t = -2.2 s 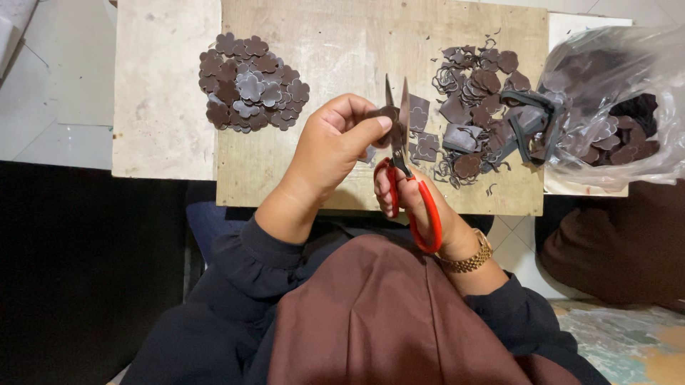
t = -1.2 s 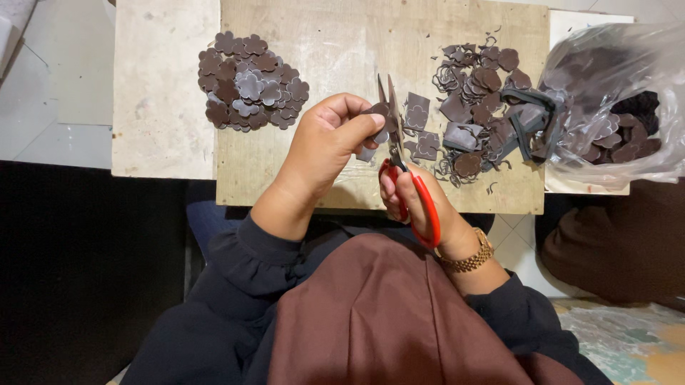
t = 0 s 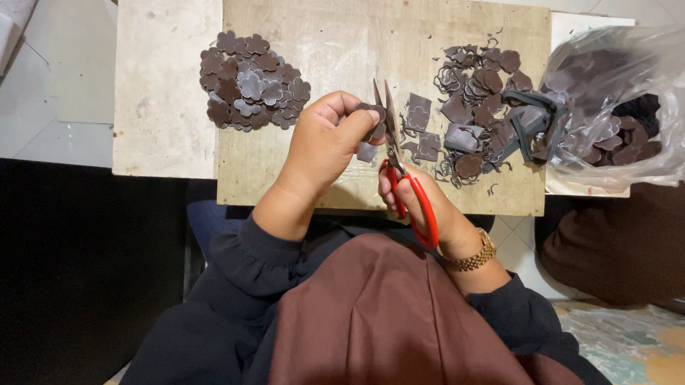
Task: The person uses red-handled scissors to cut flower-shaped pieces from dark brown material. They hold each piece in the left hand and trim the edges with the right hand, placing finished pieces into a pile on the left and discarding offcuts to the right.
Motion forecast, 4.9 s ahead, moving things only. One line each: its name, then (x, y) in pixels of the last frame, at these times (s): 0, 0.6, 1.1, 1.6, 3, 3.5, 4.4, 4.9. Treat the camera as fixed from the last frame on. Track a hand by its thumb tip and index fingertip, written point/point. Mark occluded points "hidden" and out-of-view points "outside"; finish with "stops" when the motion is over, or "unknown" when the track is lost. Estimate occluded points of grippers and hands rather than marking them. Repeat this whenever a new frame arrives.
brown flower-shaped piece: (370, 121) (369, 120) (363, 117) (358, 109) (370, 106) (361, 104) (371, 107) (373, 105)
left hand: (372, 114)/(372, 120) (371, 114)/(371, 118) (365, 113)/(366, 120) (364, 109)/(365, 104) (377, 113)/(365, 97) (366, 111)/(361, 101) (378, 117)/(368, 100) (374, 117)/(358, 93)
right hand: (402, 181)/(385, 192) (400, 175)/(388, 195) (397, 178)/(390, 199) (391, 168)/(389, 179) (398, 172)/(385, 191) (396, 178)/(384, 189) (398, 179)/(383, 193) (401, 181)/(385, 196)

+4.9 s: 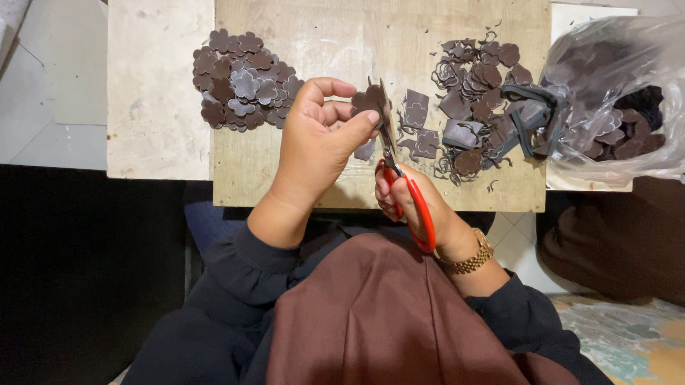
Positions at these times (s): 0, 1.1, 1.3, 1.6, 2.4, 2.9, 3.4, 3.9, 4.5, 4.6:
red-handled scissors: (389, 157) (389, 154) (387, 157) (388, 156) (392, 156) (394, 157) (401, 152) (398, 152) (427, 140) (441, 141)
brown flower-shaped piece: (369, 103) (373, 103) (372, 106) (377, 108) (377, 116) (380, 119) (389, 120) (384, 119) (346, 113) (328, 117)
left hand: (371, 115)/(354, 90) (372, 113)/(351, 98) (371, 112)/(356, 95) (375, 117)/(367, 101) (379, 121)/(373, 113) (381, 121)/(378, 123) (388, 124)/(381, 129) (383, 120)/(378, 124) (354, 111)/(350, 99) (338, 113)/(326, 98)
right hand: (399, 179)/(383, 194) (399, 181)/(382, 190) (395, 181)/(379, 190) (394, 182)/(373, 187) (404, 180)/(374, 183) (405, 179)/(377, 188) (402, 174)/(380, 179) (403, 175)/(387, 187) (415, 147)/(409, 160) (430, 143)/(417, 157)

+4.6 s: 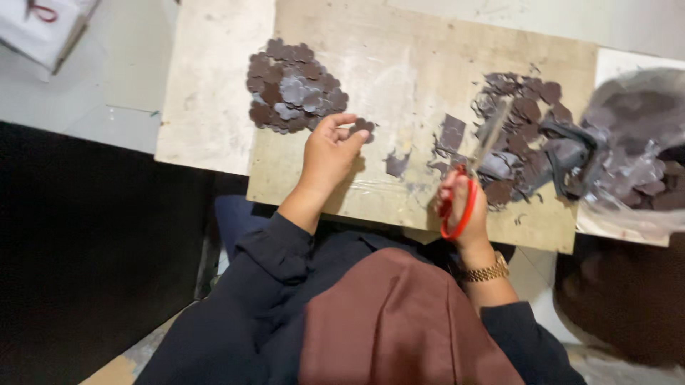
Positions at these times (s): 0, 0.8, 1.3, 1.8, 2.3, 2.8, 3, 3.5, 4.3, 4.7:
red-handled scissors: (471, 167) (496, 177) (497, 181) (492, 180) (492, 179) (485, 178) (485, 179) (481, 179) stops
brown rectangular piece with flower outline: (451, 134) (451, 134) (451, 134) (450, 132) (443, 112) stops
small grey-brown offcut: (397, 164) (397, 164) (444, 155) stops
left hand: (372, 127)/(362, 112) (407, 205)/(377, 129) (453, 167)/(444, 105) (450, 136)/(447, 109) (436, 101)/(429, 74) (441, 109)/(432, 73) (438, 110)/(429, 74) (440, 109)/(430, 72) (434, 101)/(418, 76) (433, 101)/(439, 91)
right hand: (460, 168)/(444, 179) (486, 162)/(467, 173) (485, 160)/(466, 173) (472, 161)/(459, 176) (469, 158)/(458, 175) (463, 159)/(450, 175) (461, 160)/(449, 176) (455, 160)/(447, 177) (455, 158)/(447, 175) (451, 153)/(441, 171)

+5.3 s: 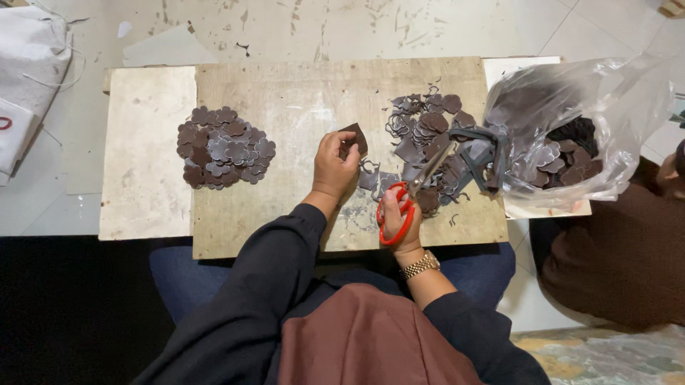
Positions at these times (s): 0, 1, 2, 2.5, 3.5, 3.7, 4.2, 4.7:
red-handled scissors: (414, 186) (421, 189) (408, 146) (376, 185) (379, 189) stops
left hand: (362, 134)/(357, 120) (357, 137)/(353, 107) (348, 143)/(343, 129) (351, 142)/(346, 132) (355, 145)/(350, 136) (355, 146)/(350, 137) (359, 149)/(361, 149) (358, 152)/(359, 158)
right hand: (383, 176)/(379, 192) (389, 173)/(384, 187) (382, 180)/(406, 168) (386, 216)/(359, 209) (382, 207)/(367, 220) stops

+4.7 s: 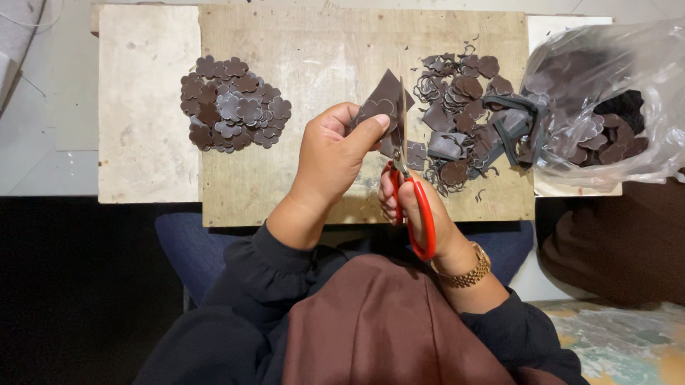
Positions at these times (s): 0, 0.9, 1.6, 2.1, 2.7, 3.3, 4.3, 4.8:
brown rectangular piece with flower outline: (384, 105) (377, 111) (379, 117) (381, 119) (383, 122) (391, 122) stops
left hand: (381, 118)/(381, 125) (377, 116)/(378, 120) (375, 123)/(378, 126) (375, 124)/(379, 129) (375, 124)/(372, 123) (380, 128)/(382, 126) (389, 131)/(387, 135) (386, 129)/(385, 131)
right hand: (407, 184)/(388, 195) (403, 188)/(388, 199) (406, 190)/(391, 205) (405, 192)/(387, 204) (401, 193)/(382, 201) (418, 200)/(380, 201) (412, 189)/(387, 198) (404, 186)/(388, 198)

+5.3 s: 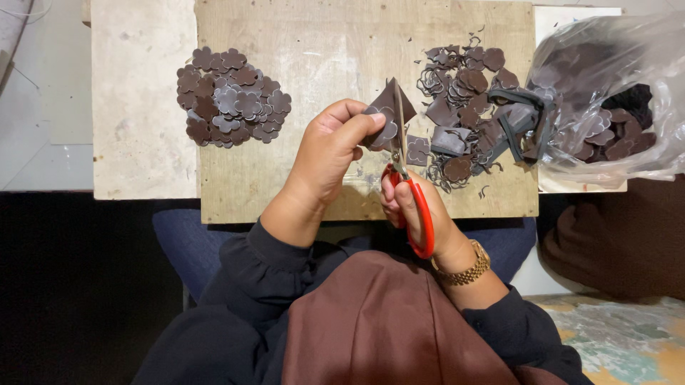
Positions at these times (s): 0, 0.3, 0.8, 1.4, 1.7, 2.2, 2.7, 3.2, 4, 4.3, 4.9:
brown rectangular piece with flower outline: (387, 113) (380, 113) (374, 110) (378, 112) (379, 107) (385, 109) (381, 109) (378, 108) (376, 108) (382, 113) (382, 112)
left hand: (377, 116)/(376, 121) (371, 113)/(372, 117) (369, 107)/(369, 111) (375, 111)/(373, 115) (370, 108)/(367, 103) (379, 121)/(380, 118) (376, 118)/(369, 132) (373, 113)/(375, 128) (372, 108)/(373, 118) stops

